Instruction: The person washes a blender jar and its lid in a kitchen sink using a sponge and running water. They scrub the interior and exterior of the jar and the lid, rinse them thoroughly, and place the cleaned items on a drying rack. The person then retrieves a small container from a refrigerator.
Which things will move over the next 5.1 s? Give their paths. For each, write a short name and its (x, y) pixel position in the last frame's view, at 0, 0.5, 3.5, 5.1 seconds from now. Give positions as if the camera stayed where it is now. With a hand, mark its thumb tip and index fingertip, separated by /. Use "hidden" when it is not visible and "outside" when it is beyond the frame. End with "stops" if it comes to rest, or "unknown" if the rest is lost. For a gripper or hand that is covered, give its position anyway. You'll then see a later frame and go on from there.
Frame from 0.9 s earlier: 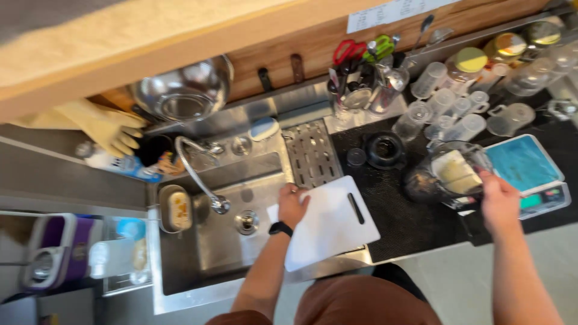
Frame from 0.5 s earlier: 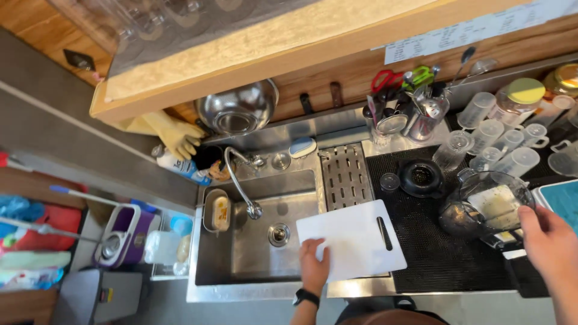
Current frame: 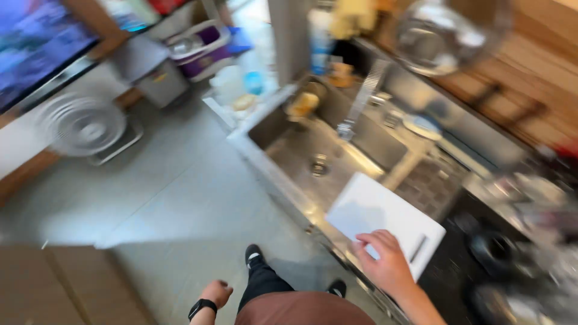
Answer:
left hand: (234, 286)/(227, 285) (165, 280)/(165, 291) outside outside
right hand: (359, 246)/(359, 242) (246, 229)/(255, 219) outside unknown

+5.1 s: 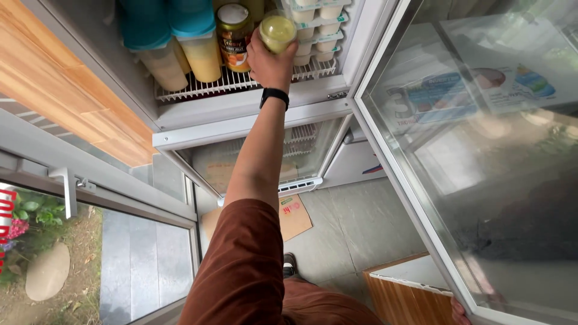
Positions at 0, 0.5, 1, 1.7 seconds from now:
glass refrigerator door: hidden (530, 199) (331, 191) hidden
small lidded cup with yellow contents: (277, 33) (278, 180) outside outside
left hand: (296, 43)/(259, 29) (302, 199)/(261, 168) outside outside

